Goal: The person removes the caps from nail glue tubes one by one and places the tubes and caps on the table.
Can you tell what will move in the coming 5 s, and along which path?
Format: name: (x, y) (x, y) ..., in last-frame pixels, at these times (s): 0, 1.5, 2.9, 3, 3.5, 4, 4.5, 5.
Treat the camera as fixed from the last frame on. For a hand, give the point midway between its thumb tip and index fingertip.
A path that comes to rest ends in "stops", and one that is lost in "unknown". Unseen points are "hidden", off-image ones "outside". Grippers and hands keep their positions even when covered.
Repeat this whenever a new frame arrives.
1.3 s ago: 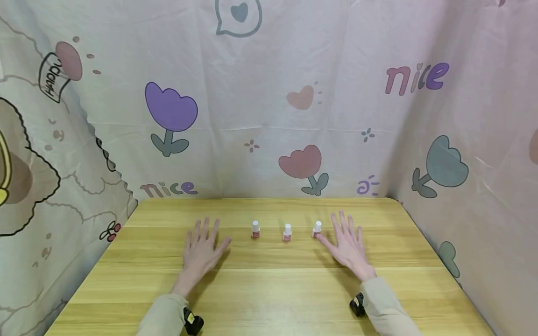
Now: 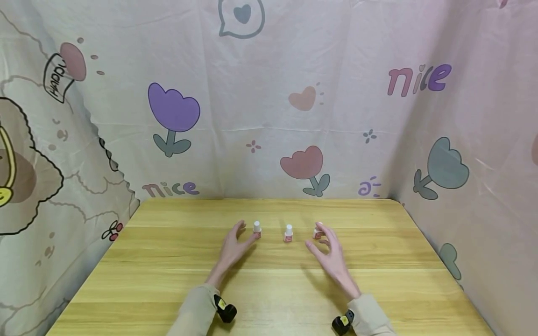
small nail glue bottle with pink label: (257, 232) (258, 233) (271, 251) (272, 252) (277, 256) stops
white nail glue cap with brush: (257, 224) (257, 225) (271, 242) (272, 243) (278, 246) stops
left hand: (244, 230) (253, 234) (267, 255) (269, 256) (274, 260) stops
right hand: (308, 236) (301, 238) (285, 251) (284, 251) (277, 251) (274, 252) stops

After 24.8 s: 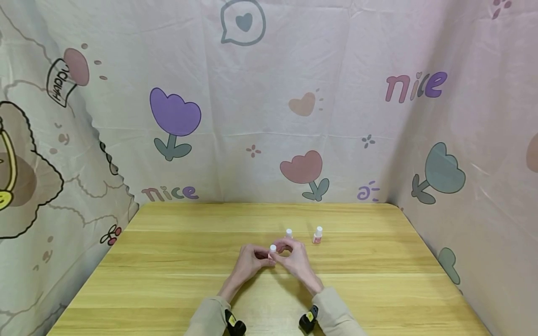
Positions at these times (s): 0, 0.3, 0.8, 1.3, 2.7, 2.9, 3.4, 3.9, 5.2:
white nail glue cap with brush: (273, 248) (273, 248) (273, 248) (274, 248) (276, 245) (277, 245) (280, 242) (284, 241) (289, 242)
right hand: (266, 253) (265, 253) (266, 253) (268, 252) (269, 248) (270, 247) (274, 244) (279, 244) (283, 243)

